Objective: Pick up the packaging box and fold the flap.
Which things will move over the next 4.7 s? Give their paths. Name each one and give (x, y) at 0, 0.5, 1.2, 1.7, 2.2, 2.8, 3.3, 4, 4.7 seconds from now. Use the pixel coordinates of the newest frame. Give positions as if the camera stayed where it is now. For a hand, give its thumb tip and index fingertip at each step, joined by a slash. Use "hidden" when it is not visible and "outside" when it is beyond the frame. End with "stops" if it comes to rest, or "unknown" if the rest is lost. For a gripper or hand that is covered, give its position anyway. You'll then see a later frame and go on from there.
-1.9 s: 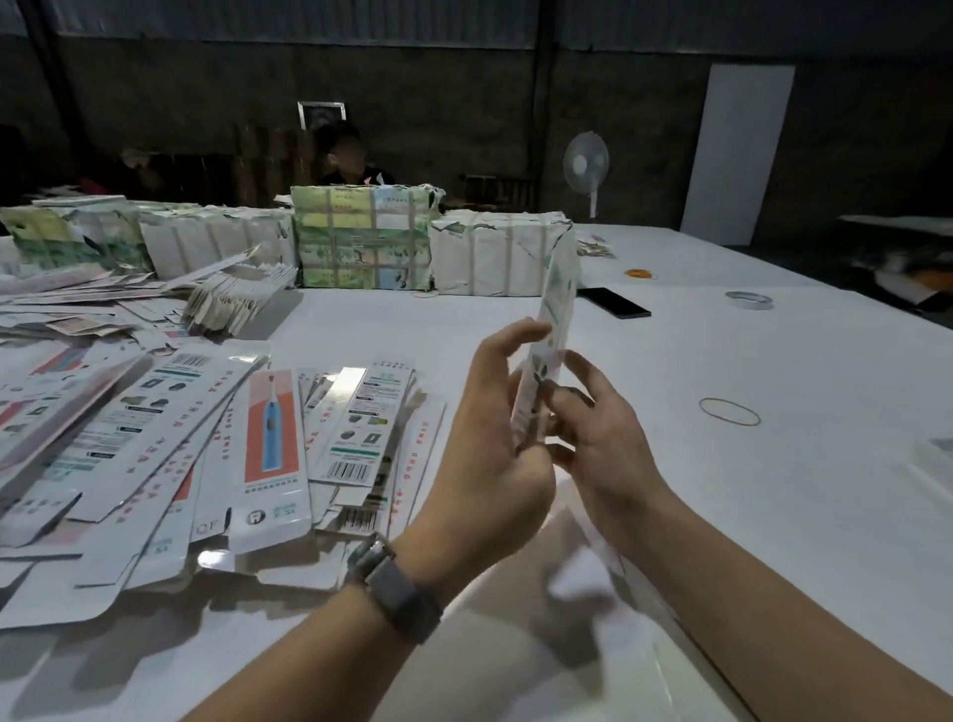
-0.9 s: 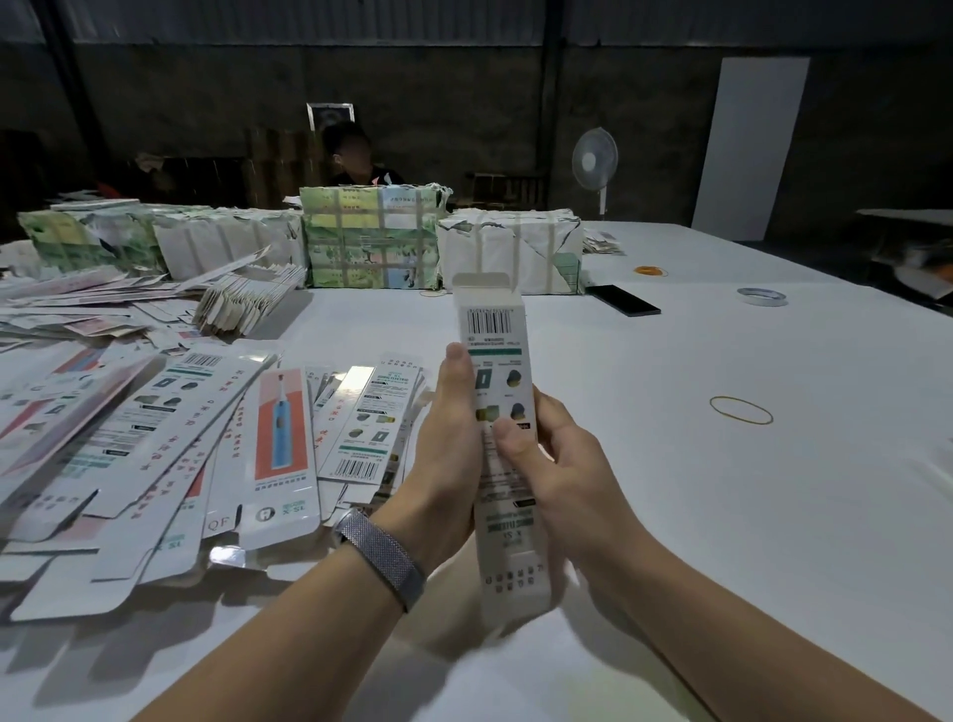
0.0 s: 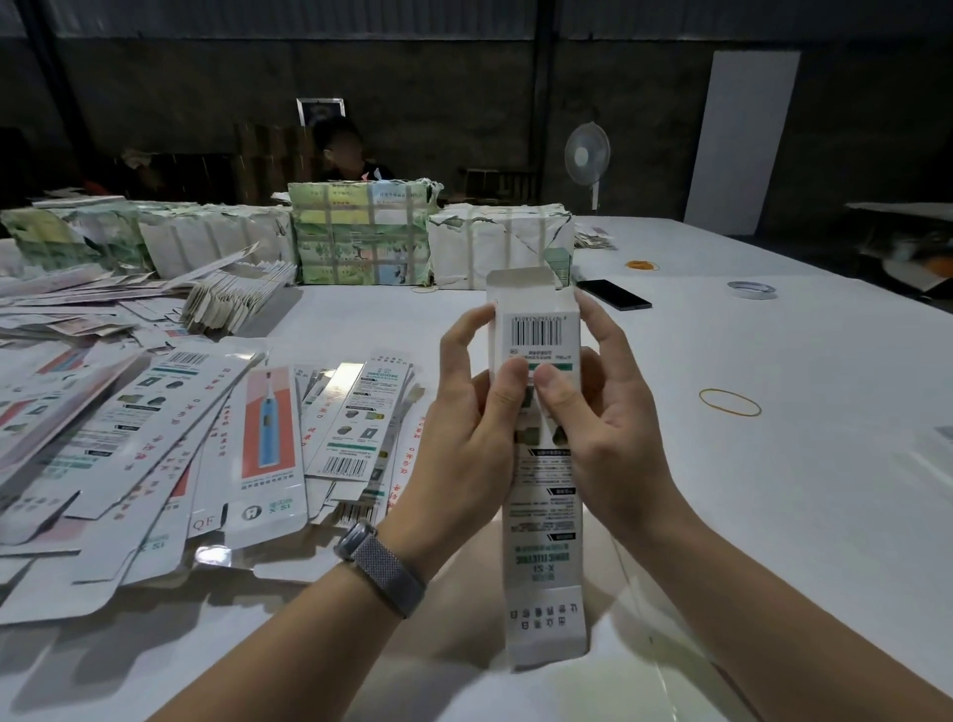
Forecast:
white toothbrush packaging box: (541, 469) (553, 479) (557, 503) (558, 516) (561, 519) (570, 522) (564, 518) (558, 505) (765, 491)
left hand: (527, 362)/(507, 304) (525, 368)/(528, 317) (527, 375)/(515, 334) (543, 384)/(554, 342) (566, 392)/(563, 338) (575, 406)/(558, 315) (561, 391)/(559, 346) (538, 373)/(521, 338) (536, 382)/(537, 342)
right hand: (544, 365)/(568, 284) (560, 358)/(557, 311) (564, 353)/(583, 327) (563, 343)/(563, 354) (562, 353)/(561, 366) (573, 343)/(562, 345) (584, 348)/(573, 330) (550, 356)/(558, 334) (688, 433)/(697, 349)

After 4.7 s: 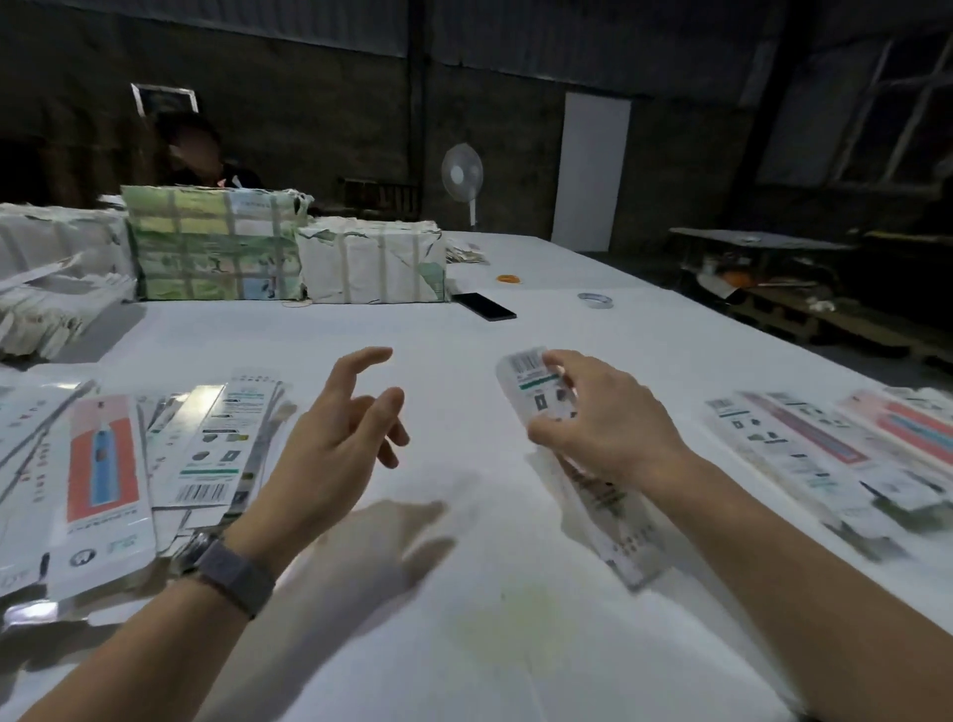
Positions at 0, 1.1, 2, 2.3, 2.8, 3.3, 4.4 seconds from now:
white toothbrush packaging box: (581, 462) hidden (696, 426) stops
white toothbrush packaging box: (223, 441) (244, 429) (398, 380) (378, 435) (370, 456) (373, 460) (397, 490)
left hand: (396, 389)/(397, 353) (289, 447)/(295, 396) (355, 379)/(342, 304) (315, 363)/(390, 370) (322, 372)/(397, 382) (342, 364)/(418, 403) (367, 366)/(372, 343)
right hand: (529, 423)/(537, 352) (369, 451)/(352, 433) (404, 373)/(395, 360) (381, 391)/(388, 351) (367, 400)/(361, 367) (409, 373)/(393, 325) (406, 377)/(394, 335)

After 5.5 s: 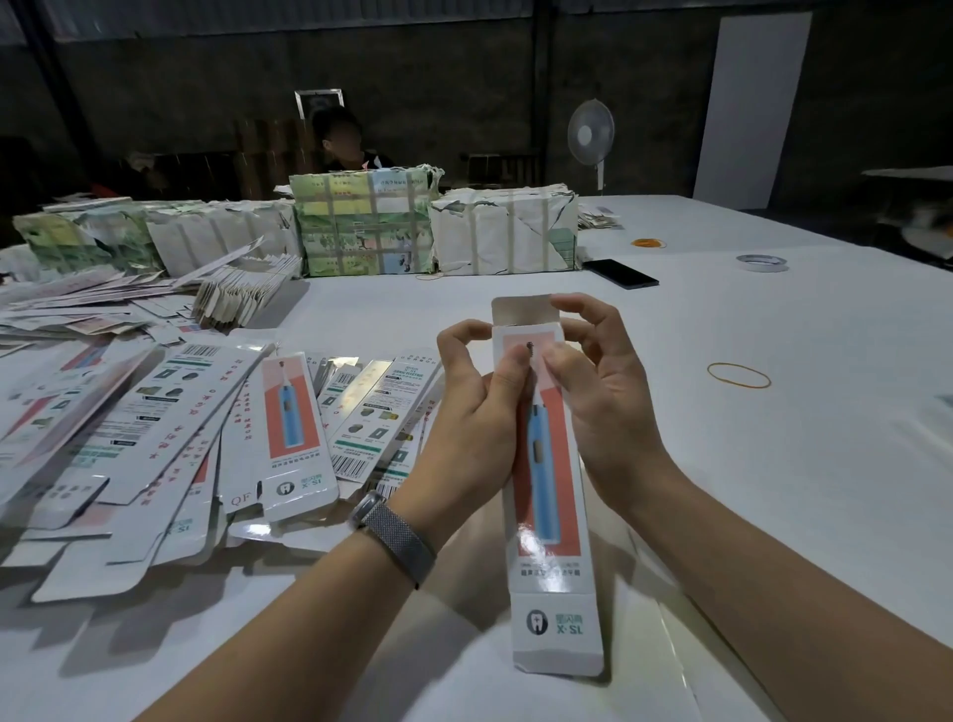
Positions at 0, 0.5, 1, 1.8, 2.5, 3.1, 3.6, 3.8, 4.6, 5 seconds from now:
white toothbrush packaging box: (543, 484) (545, 494) (557, 504) (572, 505) (576, 510) (557, 495) (558, 496) (554, 487) outside outside
left hand: (523, 339)/(502, 333) (516, 346)/(520, 343) (541, 355)/(536, 341) (555, 368)/(536, 308) (549, 367)/(559, 316) (527, 358)/(530, 332) (521, 349)/(525, 330) (513, 346)/(515, 325) (574, 430)/(585, 409) (556, 447)/(555, 418)
right hand: (550, 332)/(552, 299) (541, 339)/(536, 320) (542, 338)/(544, 339) (555, 327)/(540, 327) (575, 327)/(556, 333) (563, 338)/(561, 325) (556, 330)/(561, 339) (547, 332)/(551, 324) (887, 396)/(888, 362) outside

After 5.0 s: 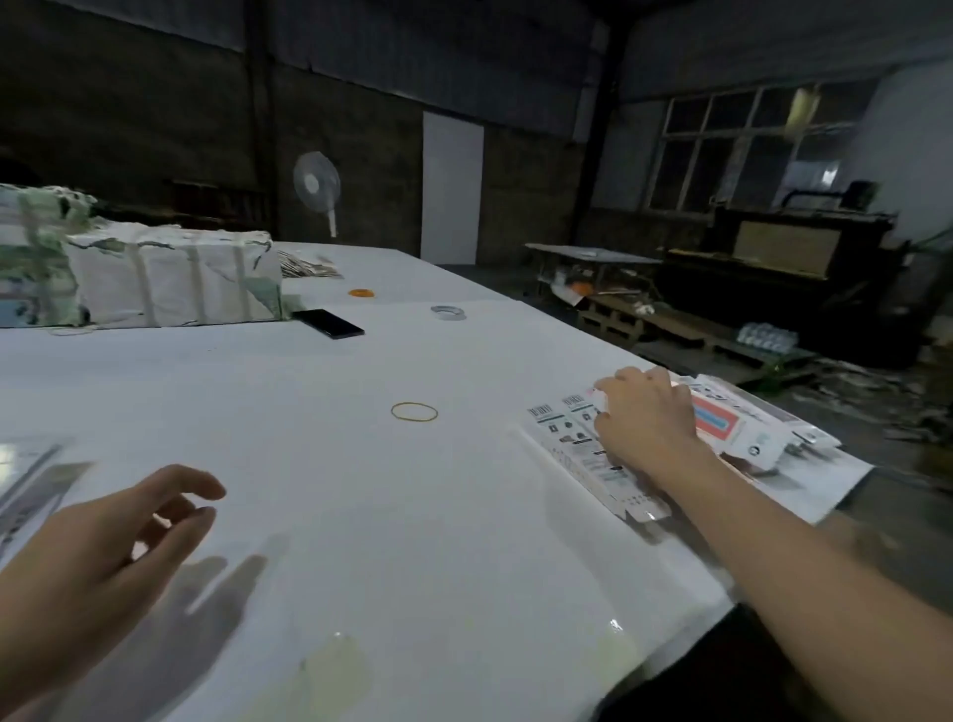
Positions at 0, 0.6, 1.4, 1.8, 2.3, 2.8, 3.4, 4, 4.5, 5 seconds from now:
white toothbrush packaging box: (640, 439) (583, 417) hidden hidden hidden hidden hidden hidden hidden hidden
white toothbrush packaging box: (18, 476) (18, 476) (32, 466) (153, 435) (147, 509) (141, 510) (140, 525) (135, 547) (153, 564) (167, 585)
left hand: (203, 529)/(209, 494) (144, 507)/(155, 500) outside/(83, 375) (84, 416)/(67, 331) (50, 422)/(158, 428) (148, 445)/(124, 420) (114, 426)/(170, 429) (55, 430)/(73, 384) (100, 440)/(111, 396) (114, 446)/(130, 433)
right hand: (603, 410)/(599, 389) (146, 469)/(137, 456) (151, 493)/(127, 478) (145, 429)/(134, 412) (145, 439)/(168, 378) (150, 432)/(141, 377) (137, 447)/(151, 378) (140, 449)/(144, 393) (181, 423)/(162, 404) (184, 433)/(160, 435)

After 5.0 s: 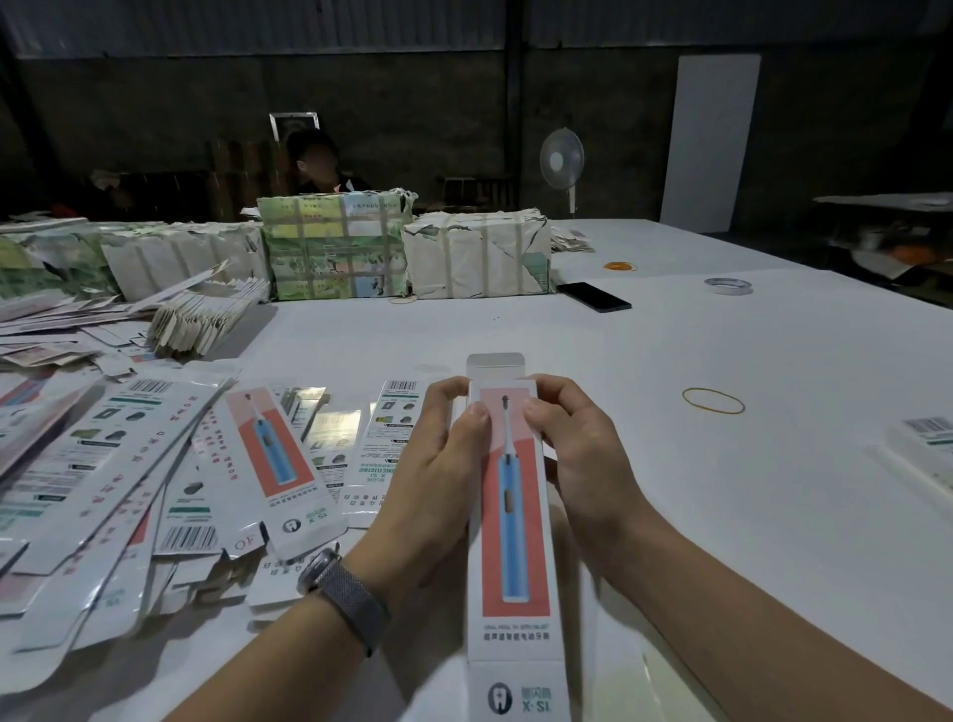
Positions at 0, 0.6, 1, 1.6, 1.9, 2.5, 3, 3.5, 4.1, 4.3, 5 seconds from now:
white toothbrush packaging box: (512, 529) (512, 543) (520, 563) (526, 581) (532, 578) (535, 581) (533, 582) (529, 563) (524, 541) (540, 519) outside
left hand: (479, 397)/(490, 388) (478, 396)/(487, 383) (493, 412)/(500, 402) (502, 425)/(508, 409) (508, 421)/(513, 409) (516, 422)/(523, 396) (517, 417)/(527, 392) (496, 403)/(503, 386) (483, 396)/(478, 381) (485, 391)/(460, 378) (544, 436)/(547, 390)
right hand: (524, 393)/(506, 392) (525, 391)/(523, 369) (528, 391)/(522, 408) (522, 403)/(512, 426) (527, 399)/(518, 420) (534, 402)/(523, 418) (544, 386)/(528, 410) (526, 386)/(534, 394) (510, 387)/(519, 367) (484, 461)/(482, 381) outside

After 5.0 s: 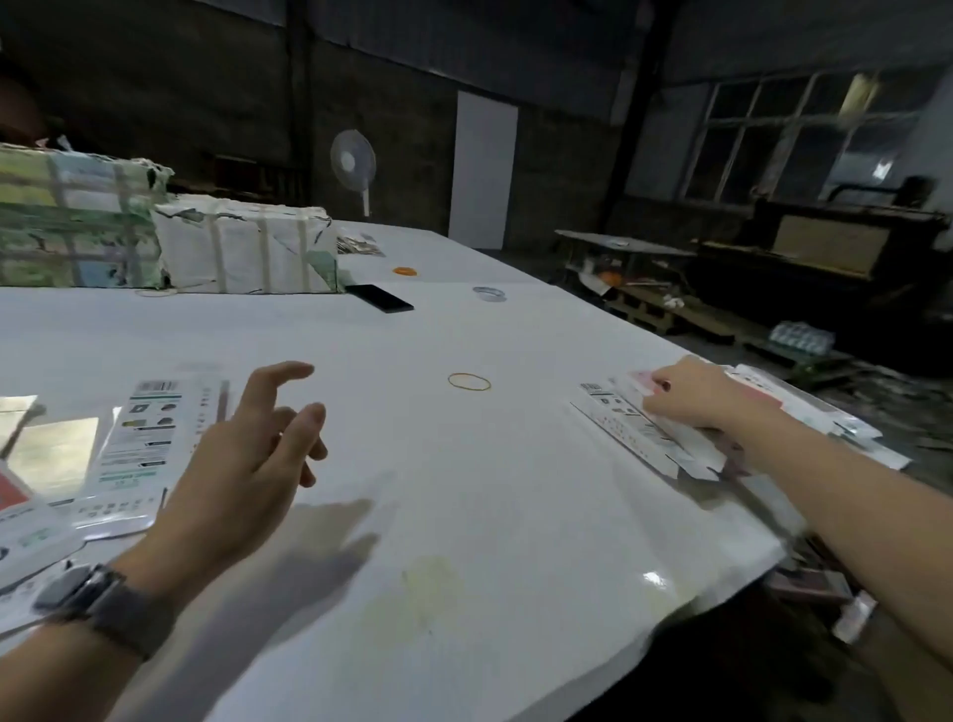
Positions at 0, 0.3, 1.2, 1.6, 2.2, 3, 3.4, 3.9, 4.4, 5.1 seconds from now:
white toothbrush packaging box: (697, 417) (721, 415) hidden hidden hidden hidden hidden hidden hidden hidden
white toothbrush packaging box: (18, 524) (18, 524) (18, 524) outside (264, 423) (267, 434) (263, 441) (242, 440) (268, 457) (268, 470)
left hand: (313, 410)/(318, 373) (337, 432)/(351, 433) (90, 459)/(86, 411) (45, 465)/(51, 418) (316, 414)/(312, 364) (289, 383)/(257, 374) (259, 371)/(271, 357) (232, 360)/(279, 371) (270, 369)/(302, 382) (258, 373)/(257, 346)
right hand: (651, 405)/(669, 406) (565, 378)/(560, 353) (300, 433)/(276, 415) (302, 434)/(276, 418) (299, 371)/(254, 371) (294, 382)/(258, 354) (282, 380)/(263, 336) (278, 383)/(275, 340) (304, 373)/(300, 323) (299, 373)/(291, 349)

